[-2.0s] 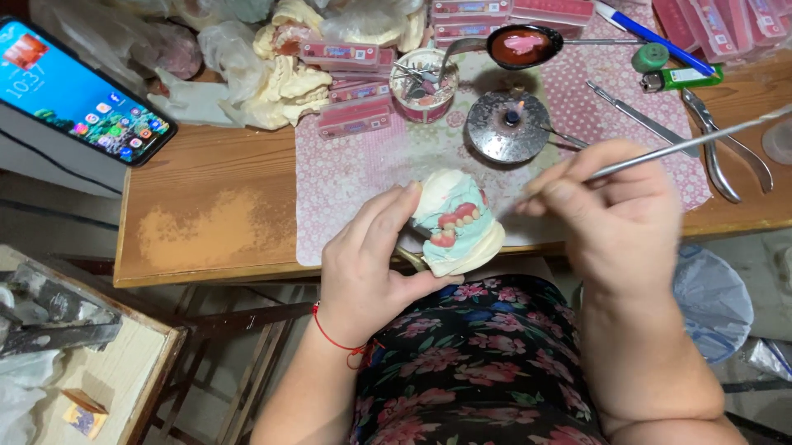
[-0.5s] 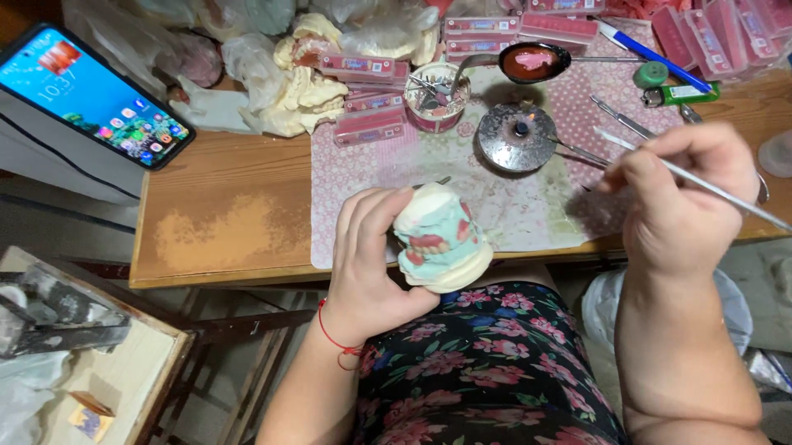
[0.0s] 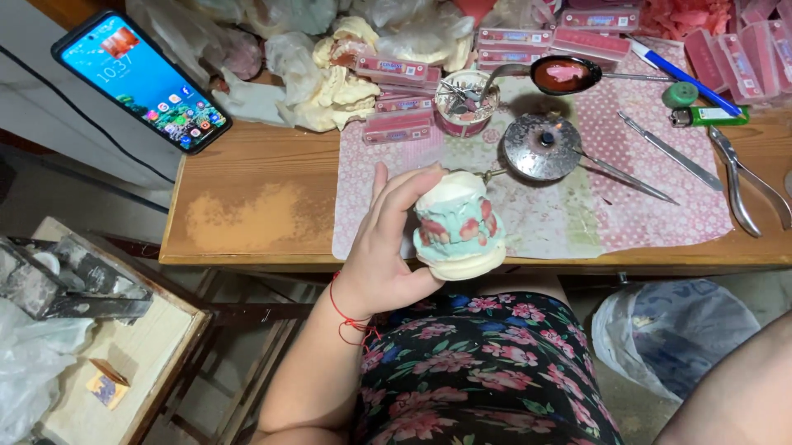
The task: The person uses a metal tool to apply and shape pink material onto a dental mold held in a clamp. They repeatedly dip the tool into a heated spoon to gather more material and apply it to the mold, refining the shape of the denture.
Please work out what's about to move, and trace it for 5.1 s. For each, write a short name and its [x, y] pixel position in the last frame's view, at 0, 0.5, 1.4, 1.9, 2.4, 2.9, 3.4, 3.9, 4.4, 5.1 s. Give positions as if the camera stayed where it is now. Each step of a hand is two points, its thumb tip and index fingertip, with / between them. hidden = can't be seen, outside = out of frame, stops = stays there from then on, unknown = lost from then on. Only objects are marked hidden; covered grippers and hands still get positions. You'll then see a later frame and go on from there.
dental mold in metal clamp: [458, 226] [462, 230] [468, 223] [458, 215] [459, 211] stops
long metal wax tool: [748, 231] [769, 263] [604, 272] [601, 262] [598, 253] [596, 243] [586, 260] stops
translucent plastic torch bottle: [780, 183] [761, 198] [553, 244] hidden hidden hidden hidden hidden hidden hidden
left hand: [456, 264]/[436, 180] [456, 267]/[445, 183] [457, 258]/[456, 177] [441, 252]/[439, 170] [461, 257]/[441, 165] [467, 272]/[438, 171] stops

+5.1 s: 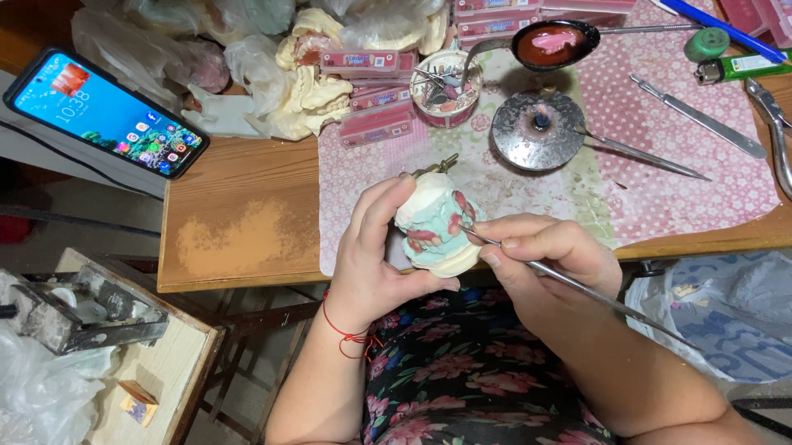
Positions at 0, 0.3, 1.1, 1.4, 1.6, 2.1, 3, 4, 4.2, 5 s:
long metal wax tool: [580, 288] [587, 275] [604, 267] [605, 266] [606, 265] [604, 262] [615, 261] [588, 309] [602, 257] [604, 262]
right hand: [489, 253]/[508, 261] [494, 252]/[517, 253] [496, 247]/[523, 250] [496, 245]/[523, 247] [495, 245]/[523, 249] [495, 244]/[525, 246] [500, 236]/[532, 237] [489, 249]/[518, 263] [498, 233]/[530, 229] [502, 249]/[543, 247]

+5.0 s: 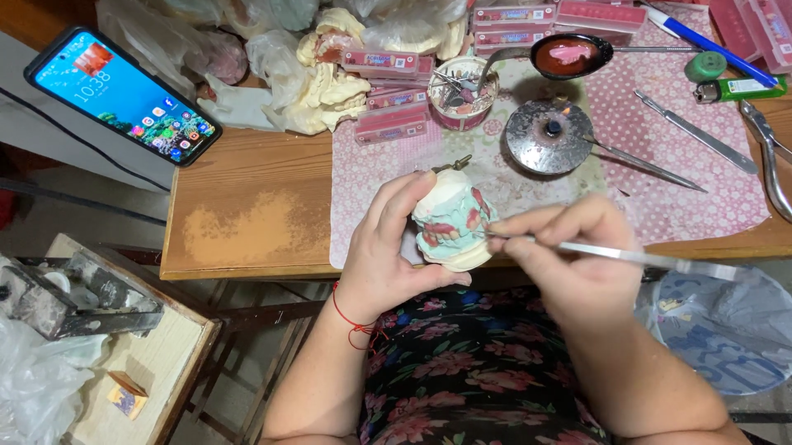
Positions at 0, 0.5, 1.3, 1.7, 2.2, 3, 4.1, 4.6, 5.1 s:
long metal wax tool: [611, 253] [598, 291] [587, 294] [585, 296] [589, 296] [578, 301] [590, 290] [602, 290] [573, 287]
right hand: [513, 240]/[554, 238] [505, 245]/[545, 258] [498, 257]/[536, 265] [498, 255]/[536, 264] [499, 262]/[531, 267] [487, 257]/[525, 267] [496, 256]/[530, 263] [500, 254]/[534, 261] [502, 257]/[537, 260]

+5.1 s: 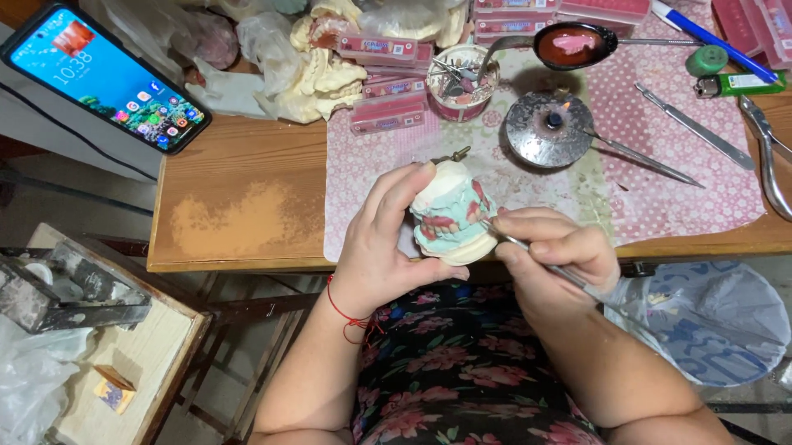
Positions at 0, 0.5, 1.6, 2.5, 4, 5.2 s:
dental mold in metal clamp: [452, 213] [452, 213] [456, 214] [416, 200] [427, 199] [428, 200]
long metal wax tool: [575, 281] [576, 289] [635, 230] [622, 228] [586, 223] [639, 181]
left hand: [464, 279]/[428, 171] [465, 278]/[428, 171] [464, 277]/[428, 170] [431, 247]/[378, 166] [437, 237]/[397, 157] [445, 235]/[395, 159]
right hand: [503, 249]/[540, 253] [500, 253]/[534, 256] [534, 222]/[569, 224] [527, 217]/[553, 224] [506, 212]/[527, 222] [542, 207]/[572, 196]

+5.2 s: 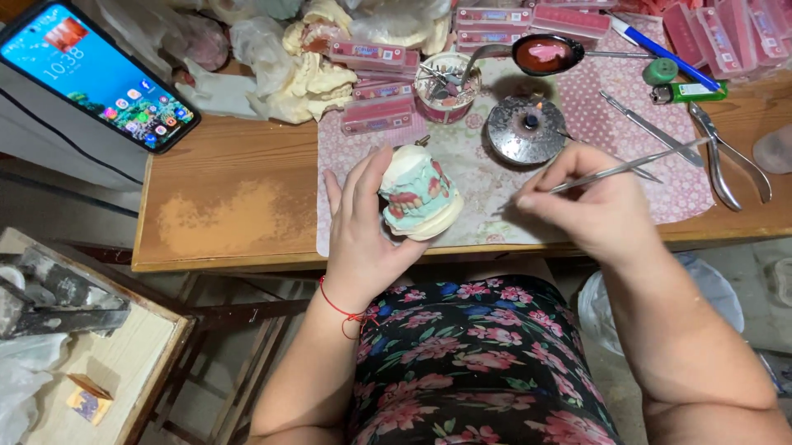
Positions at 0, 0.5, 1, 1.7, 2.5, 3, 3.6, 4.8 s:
dental mold in metal clamp: [418, 193] [417, 190] [419, 190] [428, 193] [433, 190] [437, 205] [433, 209] [440, 223]
long metal wax tool: [606, 173] [575, 187] [585, 184] outside outside [750, 209] [574, 248] [571, 241]
translucent plastic torch bottle: [775, 151] [775, 151] [775, 151] [775, 151] [775, 151] [740, 146] [517, 222] [519, 224]
left hand: [434, 227]/[388, 154] [435, 222]/[386, 153] [432, 223]/[385, 152] [434, 225]/[407, 144] [454, 232]/[407, 143] [437, 252]/[426, 146] [439, 263]/[436, 149] [450, 265]/[423, 171]
right hand: [522, 199]/[549, 188] [503, 204]/[528, 206] [511, 205]/[535, 205] [591, 20]/[621, 11] outside [710, 169]/[734, 149] [512, 272]/[528, 196] [510, 265]/[532, 198]

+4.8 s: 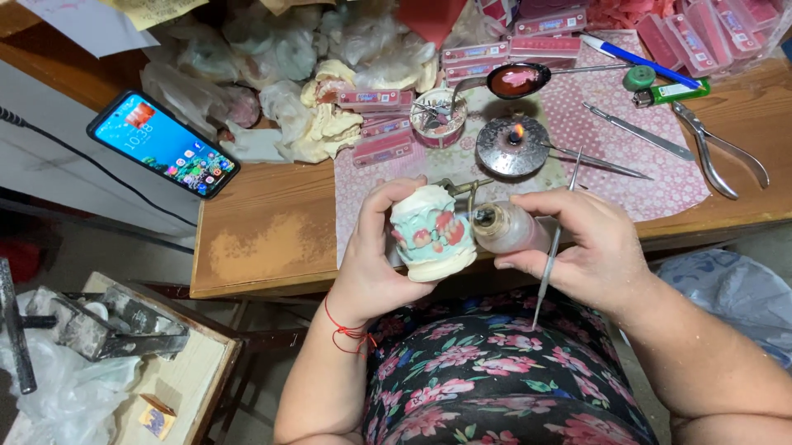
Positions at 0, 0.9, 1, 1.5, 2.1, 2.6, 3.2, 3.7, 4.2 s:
long metal wax tool: [556, 240] [536, 227] [534, 226] [523, 218] [542, 216] [539, 197] [544, 199] [545, 197] [541, 204]
translucent plastic torch bottle: [509, 229] [781, 117] [762, 121] hidden hidden hidden hidden hidden hidden
left hand: [446, 270]/[411, 190] [454, 259]/[394, 195] [453, 265]/[392, 196] [445, 273]/[404, 187] stops
right hand: [503, 267]/[516, 204] [758, 130]/[775, 111] [759, 152]/[756, 125] [468, 214]/[474, 206] [455, 217]/[472, 212] [464, 212]/[481, 206] [458, 209]/[473, 207] [460, 207]/[474, 202] [454, 207]/[461, 206]

